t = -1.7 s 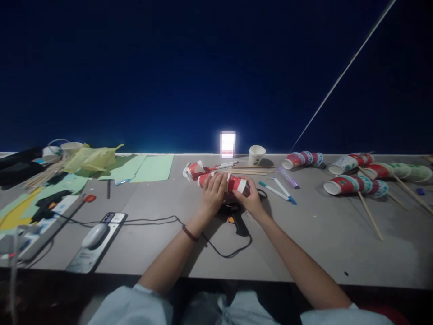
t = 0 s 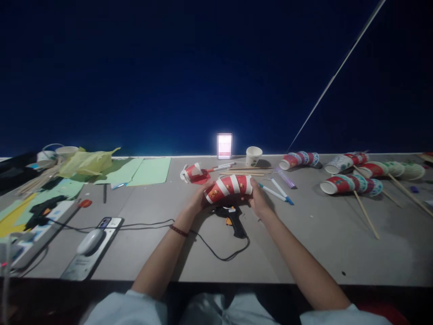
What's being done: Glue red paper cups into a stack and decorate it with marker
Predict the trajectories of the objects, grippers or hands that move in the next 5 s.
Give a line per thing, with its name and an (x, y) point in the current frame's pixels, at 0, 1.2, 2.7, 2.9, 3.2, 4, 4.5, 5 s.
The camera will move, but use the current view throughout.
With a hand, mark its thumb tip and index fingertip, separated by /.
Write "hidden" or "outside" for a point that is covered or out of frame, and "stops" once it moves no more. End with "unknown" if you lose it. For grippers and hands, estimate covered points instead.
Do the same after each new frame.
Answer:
stack of red paper cups: (229, 187) (211, 171) (199, 167) (200, 169) (203, 170) (204, 170) stops
white marker with blue end: (279, 190) (279, 190) (279, 190) (279, 190) (276, 187) (269, 181) stops
left hand: (215, 181)/(221, 180) (201, 180)/(207, 175) (190, 176)/(201, 172) (191, 176)/(200, 172) (194, 176)/(201, 174) (196, 177)/(202, 174) stops
right hand: (250, 177)/(244, 178) (263, 191)/(262, 190) (211, 171)/(211, 166) unknown

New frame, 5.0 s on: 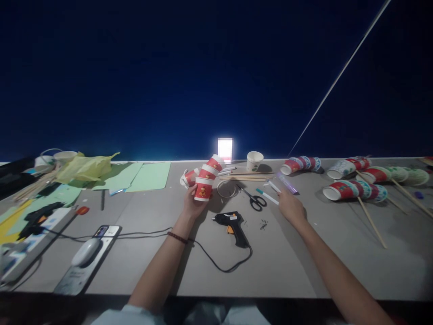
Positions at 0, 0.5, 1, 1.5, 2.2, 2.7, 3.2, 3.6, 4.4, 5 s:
stack of red paper cups: (207, 177) (207, 178) (208, 178) (208, 178) (218, 181) (226, 190) stops
white marker with blue end: (274, 187) (275, 186) (273, 187) (271, 189) (277, 186) (228, 206) stops
left hand: (198, 184)/(203, 180) (199, 183)/(205, 181) (199, 183)/(205, 180) (200, 184)/(205, 181) (207, 184)/(213, 182) (213, 187)/(224, 193) (216, 189)/(224, 198) stops

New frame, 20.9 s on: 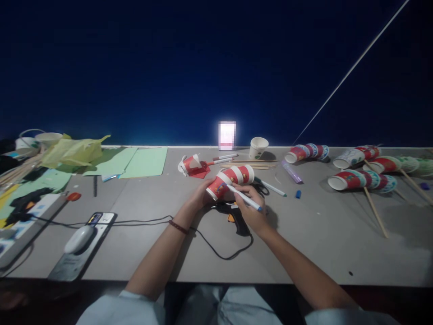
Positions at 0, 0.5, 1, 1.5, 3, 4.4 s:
right hand: (236, 194)/(235, 191) (232, 198)/(231, 196) (233, 197)/(232, 196) (235, 195)/(235, 194) (231, 200)/(228, 196) (233, 197)/(231, 194)

